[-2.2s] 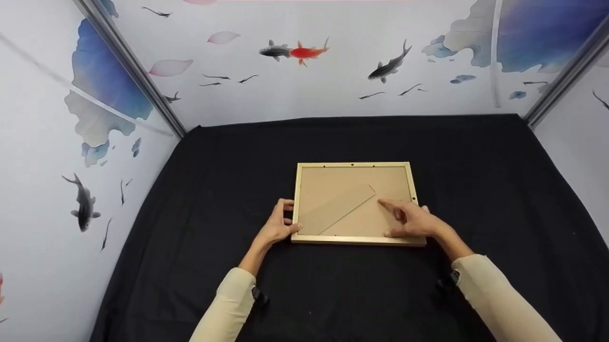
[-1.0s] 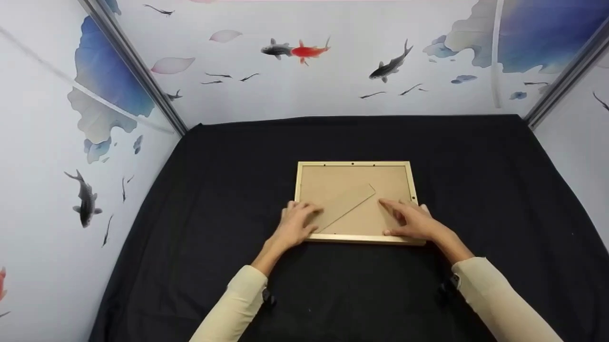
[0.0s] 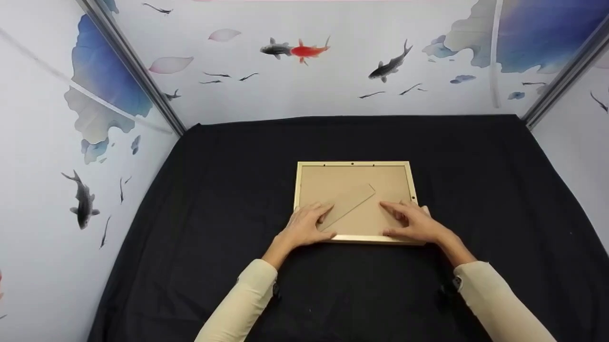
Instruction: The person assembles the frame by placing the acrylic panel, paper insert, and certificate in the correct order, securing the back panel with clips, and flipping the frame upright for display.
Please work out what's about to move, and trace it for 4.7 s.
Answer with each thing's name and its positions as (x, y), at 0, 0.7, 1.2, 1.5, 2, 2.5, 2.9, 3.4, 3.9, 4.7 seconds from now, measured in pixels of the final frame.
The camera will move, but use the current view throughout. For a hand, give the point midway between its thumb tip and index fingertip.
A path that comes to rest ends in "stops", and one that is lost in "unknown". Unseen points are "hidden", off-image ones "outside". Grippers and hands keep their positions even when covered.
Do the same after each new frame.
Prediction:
left hand: (340, 220) (340, 219) (339, 217) (339, 217) (342, 218) (341, 217) (341, 217) (340, 216) (323, 210) (310, 206)
right hand: (386, 219) (386, 220) (385, 220) (384, 219) (385, 220) (385, 219) (385, 219) (384, 219) (385, 220) (389, 201)

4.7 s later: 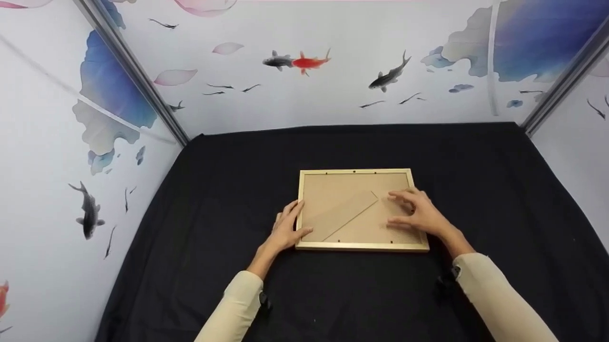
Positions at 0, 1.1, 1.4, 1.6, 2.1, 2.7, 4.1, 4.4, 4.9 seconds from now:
right hand: (391, 209) (378, 185) (377, 185) (377, 186) (378, 187) (378, 187) (378, 188) (390, 190) (412, 199)

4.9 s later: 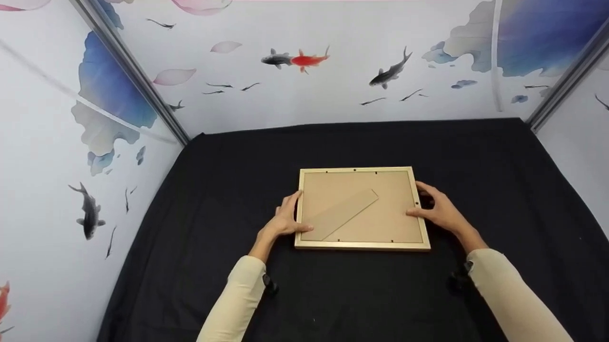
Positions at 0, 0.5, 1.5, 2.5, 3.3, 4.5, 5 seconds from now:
left hand: (311, 210) (308, 206) (311, 206) (309, 205) (306, 189) stops

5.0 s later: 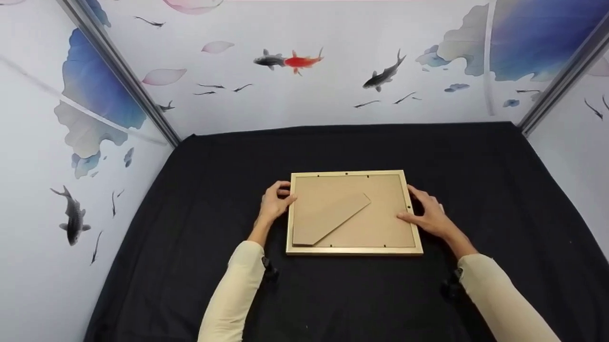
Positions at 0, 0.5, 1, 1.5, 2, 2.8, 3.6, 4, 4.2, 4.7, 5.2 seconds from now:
left hand: (298, 191) (301, 198) (301, 199) (304, 204) (305, 204) (299, 199) (299, 198) (314, 184) (322, 181) stops
right hand: (406, 200) (406, 200) (406, 200) (406, 200) (407, 199) (405, 199) (390, 194) stops

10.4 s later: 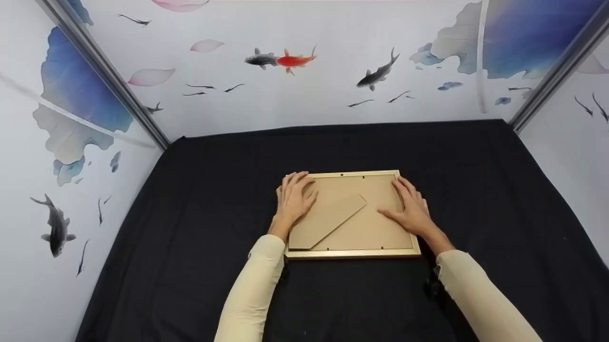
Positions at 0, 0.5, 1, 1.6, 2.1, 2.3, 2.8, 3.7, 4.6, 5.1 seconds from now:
wooden picture frame with fold-out stand: (347, 214) (347, 214) (347, 214) (347, 214) (347, 214) (347, 214) (348, 215) (347, 215) (345, 216) (347, 197)
left hand: (321, 187) (314, 182) (292, 196) (292, 208) (293, 209) (293, 209) (292, 208) (293, 209) (291, 209) (292, 192)
right hand: (390, 196) (389, 196) (389, 196) (372, 200) (303, 238) (301, 238) (303, 220) (317, 202) (349, 171) (385, 144)

